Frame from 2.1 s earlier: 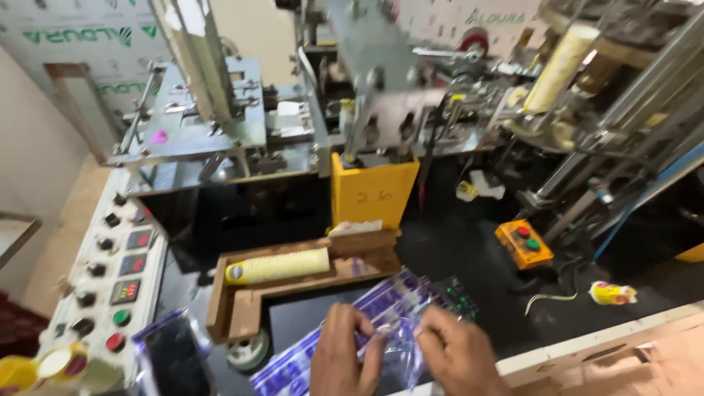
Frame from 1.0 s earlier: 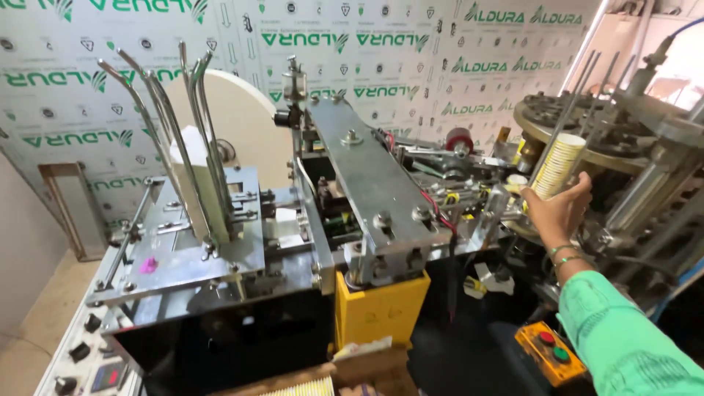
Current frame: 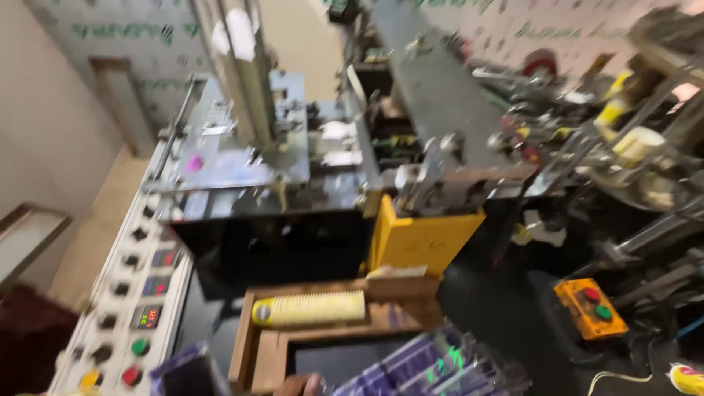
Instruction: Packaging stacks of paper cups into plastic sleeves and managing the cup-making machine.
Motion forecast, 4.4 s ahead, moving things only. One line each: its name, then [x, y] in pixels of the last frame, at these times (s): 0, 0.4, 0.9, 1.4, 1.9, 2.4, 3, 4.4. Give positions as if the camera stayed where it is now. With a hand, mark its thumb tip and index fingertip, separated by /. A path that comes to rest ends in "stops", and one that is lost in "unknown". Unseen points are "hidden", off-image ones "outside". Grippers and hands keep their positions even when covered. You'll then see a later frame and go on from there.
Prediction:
long stack of yellow paper cups: [310, 309] [310, 309] [310, 309] [320, 316] [322, 315] [335, 316] outside outside
stack of yellow paper cups: [551, 204] [432, 308] [394, 310] [412, 309] [427, 308] [443, 315] stops
printed plastic sleeve: hidden outside outside outside outside outside outside [405, 381]
left hand: [319, 375]/[315, 375] [350, 376]/[346, 379] [369, 366]/[363, 366] [380, 357]/[376, 357] [378, 358]/[375, 356] [282, 332]/[279, 331] [378, 339]/[381, 330] outside
right hand: [573, 221]/[581, 218] [428, 312]/[431, 303] [420, 317]/[425, 304] [408, 325]/[421, 311] [397, 319]/[403, 307] [390, 327]/[397, 317] [407, 349]/[406, 294] outside/[458, 393]

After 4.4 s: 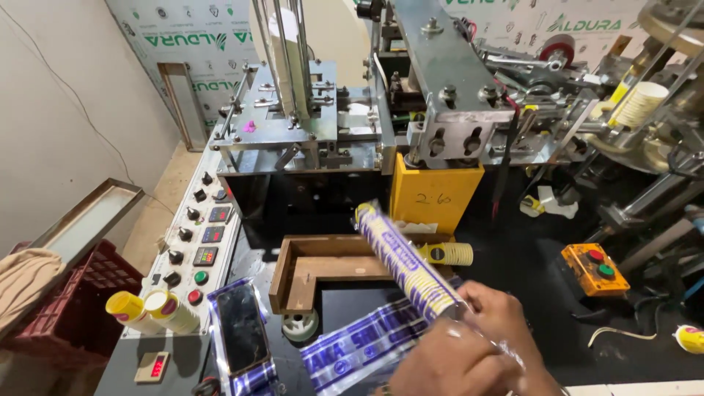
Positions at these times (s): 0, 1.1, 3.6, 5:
long stack of yellow paper cups: [409, 270] [553, 297] outside hidden
printed plastic sleeve: [412, 273] [541, 293] outside hidden
left hand: [495, 370]/[493, 352] [444, 293]/[443, 293] outside [342, 318]/[342, 311]
right hand: [458, 320]/[459, 297] [454, 316]/[454, 308] [403, 310]/[399, 295] [461, 288]/[454, 281]

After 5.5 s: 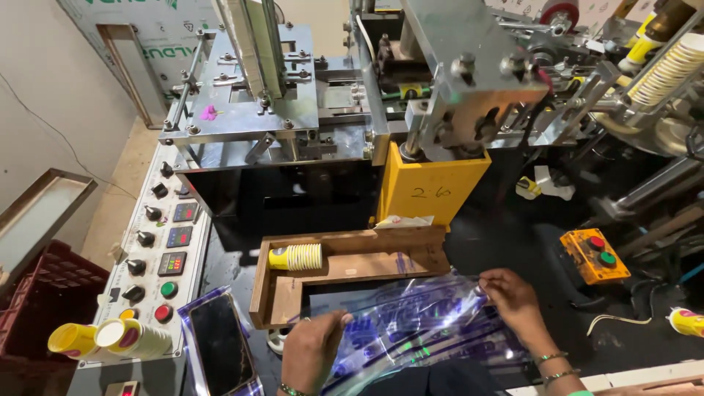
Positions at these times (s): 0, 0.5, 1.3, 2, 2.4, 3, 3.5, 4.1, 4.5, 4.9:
bunch of printed plastic sleeves: [412, 328] [394, 332] [431, 349] [417, 326] [426, 339] stops
left hand: [348, 322]/[342, 317] [294, 326]/[295, 325] [343, 332]/[351, 319] [427, 364]/[426, 314] [413, 315]/[411, 297] [390, 308]/[380, 321] [402, 319]/[394, 323] [413, 325]/[392, 329] [407, 322]/[388, 326] [395, 318]/[379, 322]
right hand: [483, 283]/[482, 278] [471, 282]/[473, 278] [423, 306]/[415, 270] [690, 256]/[670, 262] [547, 283]/[538, 276] [414, 305]/[411, 293] [407, 302]/[409, 301] [408, 316]/[413, 309] [409, 313]/[407, 300] [415, 306]/[417, 310]

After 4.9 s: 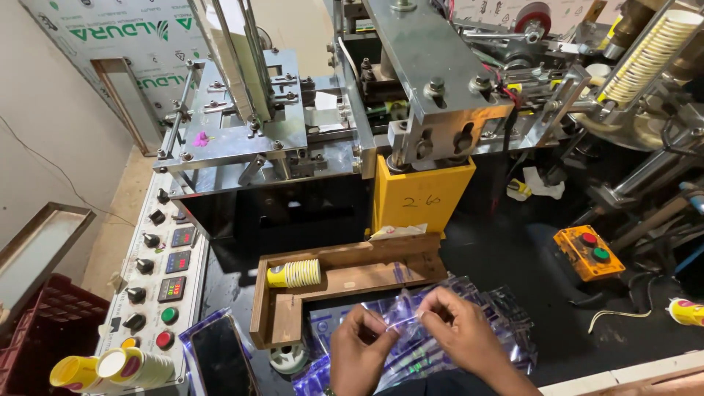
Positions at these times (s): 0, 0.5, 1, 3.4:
stack of yellow paper cups: [649, 59] [649, 59] [649, 59] outside
left hand: [398, 330]/[382, 335] [411, 327]/[411, 314] [402, 326]/[401, 324] [336, 304]/[342, 307]
right hand: [417, 315]/[419, 320] [417, 323]/[424, 323] [412, 330]/[420, 334] outside

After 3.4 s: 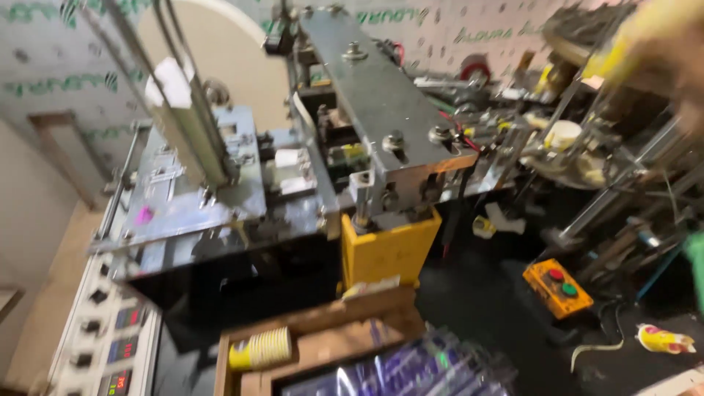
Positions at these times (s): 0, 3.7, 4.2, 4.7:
stack of yellow paper cups: [627, 44] [307, 358] stops
short stack of yellow paper cups: hidden [567, 135] [615, 62] [485, 195]
right hand: [629, 110]/[672, 85] [577, 142]/[572, 117] [611, 86]/[623, 67] unknown

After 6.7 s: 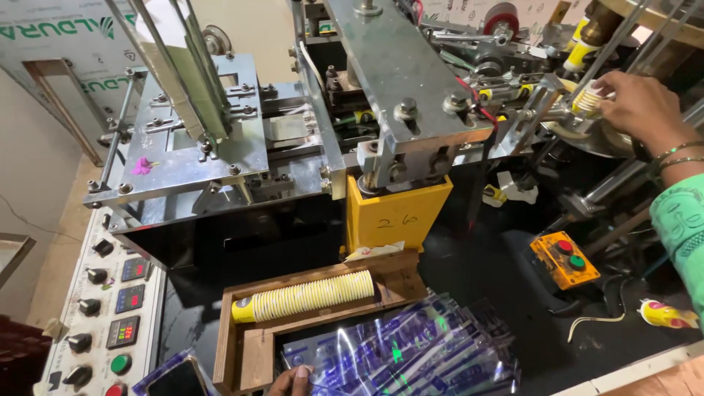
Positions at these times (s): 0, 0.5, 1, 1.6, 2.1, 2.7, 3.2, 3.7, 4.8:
stack of yellow paper cups: [264, 306] [264, 306] [264, 306] [264, 306] [264, 306] [264, 306] [264, 306] [264, 306] [282, 311]
printed plastic sleeve: [357, 352] [358, 352] [357, 354] [352, 362] [357, 361] [354, 363] [371, 359] [368, 361] [352, 358]
short stack of yellow paper cups: [590, 99] hidden hidden [369, 285] [371, 286] [370, 290] [371, 291] [371, 288] [382, 288]
left hand: [303, 369]/[309, 369] [303, 369]/[308, 369] [305, 372]/[311, 371] [304, 375]/[311, 375] [312, 373]/[318, 372] [309, 375]/[315, 375] [364, 347]/[360, 348] [372, 373]/[368, 373] [261, 335]/[255, 336]
right hand: [600, 104]/[600, 84] [628, 51]/[628, 39] unknown

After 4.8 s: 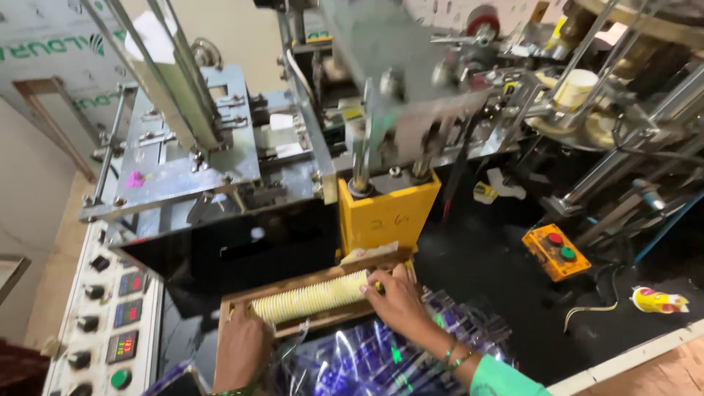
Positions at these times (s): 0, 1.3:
stack of yellow paper cups: [280, 307] [365, 329]
printed plastic sleeve: [352, 352] [354, 302]
stack of yellow paper cups: [328, 294] outside
short stack of yellow paper cups: [380, 282] [401, 315]
left hand: [261, 335]/[255, 336] [387, 371]/[386, 366]
right hand: [364, 290]/[371, 285] [407, 372]/[385, 324]

